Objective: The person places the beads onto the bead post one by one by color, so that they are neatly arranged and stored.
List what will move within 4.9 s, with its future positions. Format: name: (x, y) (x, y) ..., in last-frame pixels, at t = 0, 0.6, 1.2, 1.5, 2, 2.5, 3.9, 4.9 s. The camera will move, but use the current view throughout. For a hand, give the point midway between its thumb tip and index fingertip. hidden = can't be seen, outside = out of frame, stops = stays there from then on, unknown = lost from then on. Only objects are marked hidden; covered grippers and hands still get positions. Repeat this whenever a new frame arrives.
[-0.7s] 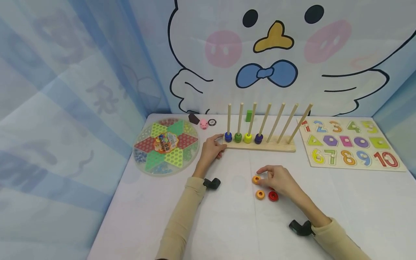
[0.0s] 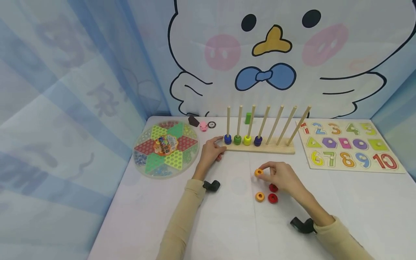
orange wooden bead: (259, 173) (286, 102) (267, 143) stops
orange wooden bead: (260, 196) (260, 196) (260, 196) (260, 196) (260, 196) (259, 196) (284, 116) (268, 139)
right hand: (259, 172) (285, 104) (285, 109) (285, 128) (265, 174) (260, 194) (283, 119) (285, 122)

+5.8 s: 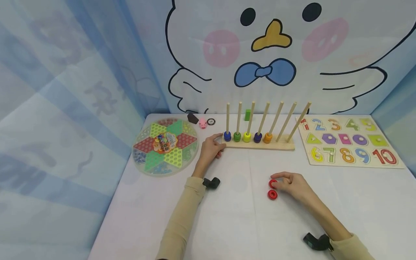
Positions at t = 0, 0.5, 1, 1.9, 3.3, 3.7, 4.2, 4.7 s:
red wooden bead: (273, 183) (274, 182) (278, 153) (296, 102) (278, 140) stops
red wooden bead: (272, 194) (272, 194) (272, 194) (272, 194) (272, 194) (270, 193) (271, 175) (292, 117)
right hand: (272, 180) (273, 181) (276, 153) (295, 102) (272, 184) (269, 193) (270, 175) (292, 118)

